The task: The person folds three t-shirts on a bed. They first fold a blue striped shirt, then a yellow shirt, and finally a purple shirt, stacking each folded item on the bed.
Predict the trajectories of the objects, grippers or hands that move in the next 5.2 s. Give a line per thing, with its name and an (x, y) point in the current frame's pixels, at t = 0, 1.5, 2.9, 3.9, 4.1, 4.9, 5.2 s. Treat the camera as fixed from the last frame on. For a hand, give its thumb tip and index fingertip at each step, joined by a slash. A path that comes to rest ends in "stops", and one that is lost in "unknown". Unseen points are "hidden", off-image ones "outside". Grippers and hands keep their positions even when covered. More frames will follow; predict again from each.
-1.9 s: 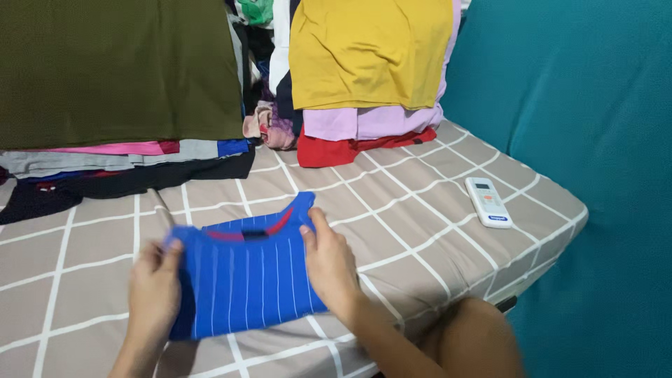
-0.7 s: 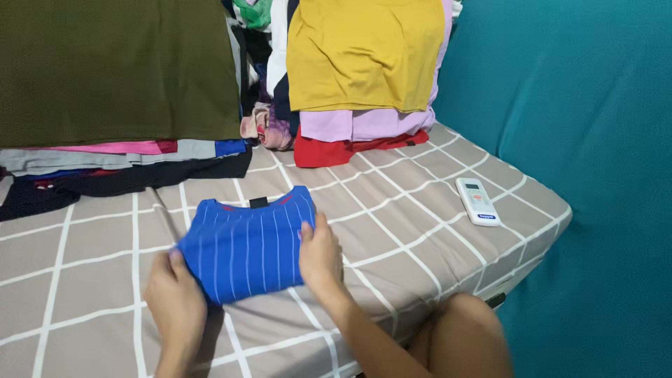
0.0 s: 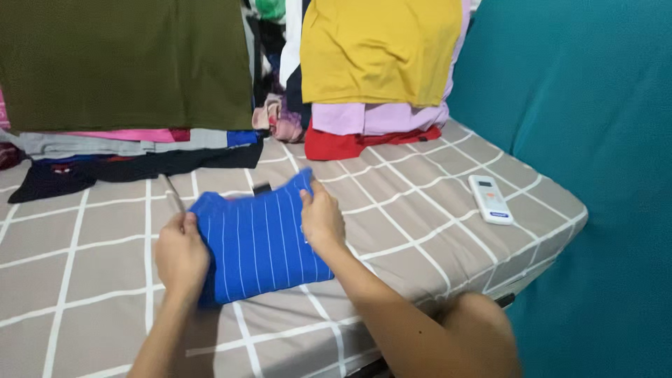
blue striped t-shirt: (260, 244) (261, 262) (451, 136) (457, 182) (449, 181) stops
white remote control: (490, 200) (490, 200) (522, 174) (500, 176) (508, 181) stops
yellow t-shirt: (378, 48) (378, 48) (378, 48) (378, 48) (378, 48) (359, 50) (367, 47)
left hand: (189, 219)/(188, 221) (222, 245)/(229, 258) (403, 149)/(390, 150) (393, 193)/(384, 197) (352, 165)/(344, 167) (306, 105)/(305, 110) (290, 99)/(290, 104)
right hand: (303, 199)/(311, 191) (295, 245)/(308, 246) (503, 194)/(526, 174) (501, 184)/(518, 165) (453, 159)/(465, 139) (375, 183)/(386, 164) (377, 181)/(388, 162)

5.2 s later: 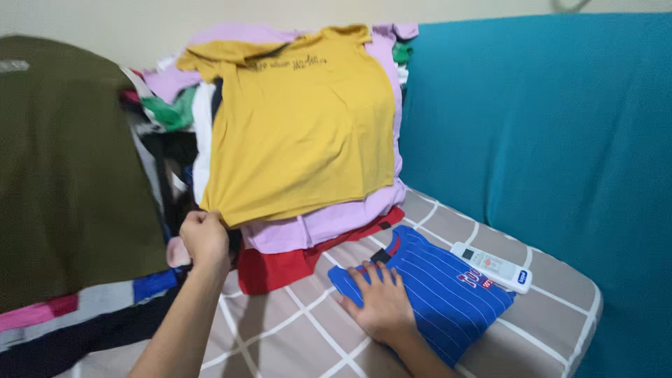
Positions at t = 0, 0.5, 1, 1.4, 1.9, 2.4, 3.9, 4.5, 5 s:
yellow t-shirt: (302, 128) (178, 325) outside outside hidden outside outside outside outside
left hand: (216, 207)/(216, 214) outside outside unknown
right hand: (341, 297)/(351, 265) (268, 369)/(267, 351) outside unknown

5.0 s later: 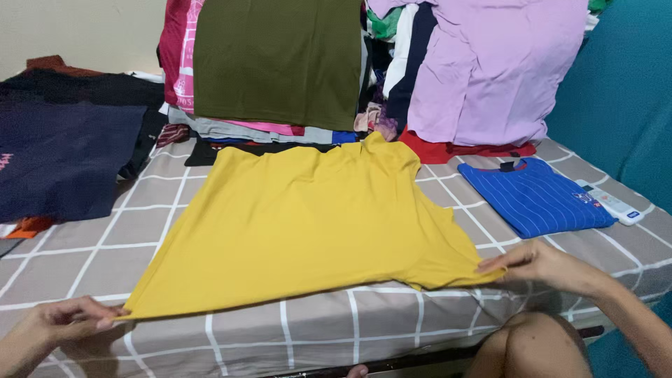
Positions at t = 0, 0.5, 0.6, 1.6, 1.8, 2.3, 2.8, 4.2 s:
yellow t-shirt: (310, 226) (304, 243) (297, 217) (283, 217) (293, 215) (302, 219) (297, 234) (341, 211)
left hand: (113, 317)/(112, 321) (90, 251)/(99, 259) (113, 204)/(132, 218) (189, 207)/(202, 215) (203, 205)/(214, 212) (201, 210)/(208, 209) (176, 217)/(182, 210) (392, 208)/(374, 208)
right hand: (499, 278)/(479, 271) (512, 228)/(493, 226) (468, 165)/(453, 174) (451, 221)/(454, 226) (467, 221)/(467, 226) (479, 232)/(479, 243) (454, 206)/(454, 201) (441, 201)/(456, 191)

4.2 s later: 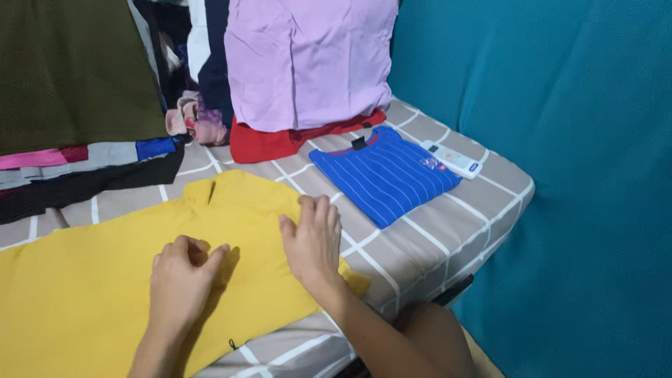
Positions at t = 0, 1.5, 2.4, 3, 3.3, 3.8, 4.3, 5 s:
yellow t-shirt: (136, 283) (125, 309) (99, 351) (101, 360) (86, 372) (124, 346) (118, 350) (120, 337)
left hand: (223, 249)/(202, 253) (13, 283)/outside outside outside outside outside outside outside
right hand: (284, 221)/(300, 203) (174, 234)/(169, 199) (257, 284)/(235, 271) (292, 295)/(271, 281) (270, 271)/(260, 264) (189, 271)/(199, 245) (197, 261)/(200, 247) (199, 259)/(203, 245)

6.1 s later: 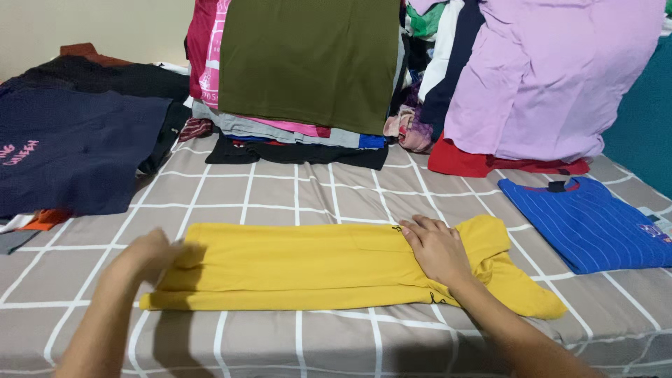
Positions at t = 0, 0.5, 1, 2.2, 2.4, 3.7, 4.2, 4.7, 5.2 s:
yellow t-shirt: (341, 267) (344, 264) (328, 272) (363, 261) (355, 254) (332, 257) (339, 254) (341, 255) (353, 257)
left hand: (193, 245)/(168, 254) (194, 215)/(189, 218) (240, 233)/(233, 222) (434, 299)/(432, 274) (409, 267)/(401, 258) (382, 230)/(370, 244) (385, 230)/(374, 241) (393, 236)/(379, 246) (327, 227)/(319, 228)
right hand: (406, 233)/(402, 224) (406, 233)/(401, 225) (403, 236)/(401, 224) (492, 269)/(490, 266) (482, 262)/(485, 256) (448, 234)/(455, 245) (453, 227)/(461, 238) (463, 230)/(472, 243) (428, 254)/(434, 229)

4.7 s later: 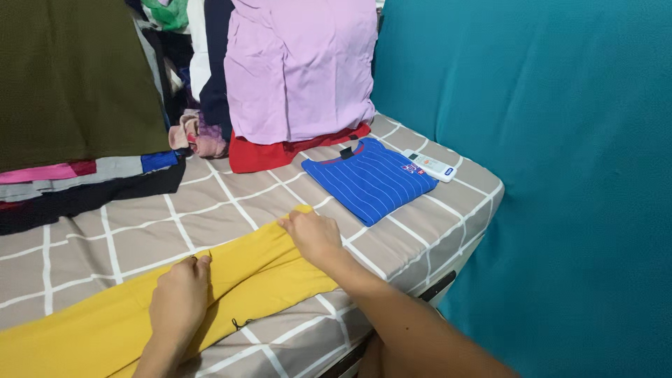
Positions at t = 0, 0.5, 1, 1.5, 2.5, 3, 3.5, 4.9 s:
yellow t-shirt: (142, 310) (158, 306) (140, 331) (159, 321) (141, 328) (204, 300) (196, 306) (227, 287)
left hand: (206, 257)/(200, 272) (112, 284)/(105, 287) outside outside outside (158, 310)/(150, 305) (140, 295)/(147, 300) (91, 240)/(105, 254)
right hand: (280, 220)/(296, 227) (242, 264)/(244, 233) (200, 285)/(205, 242) (189, 301)/(199, 259) (182, 306)/(193, 263) (177, 309)/(192, 265) (181, 311)/(192, 265) (163, 266)/(162, 259)

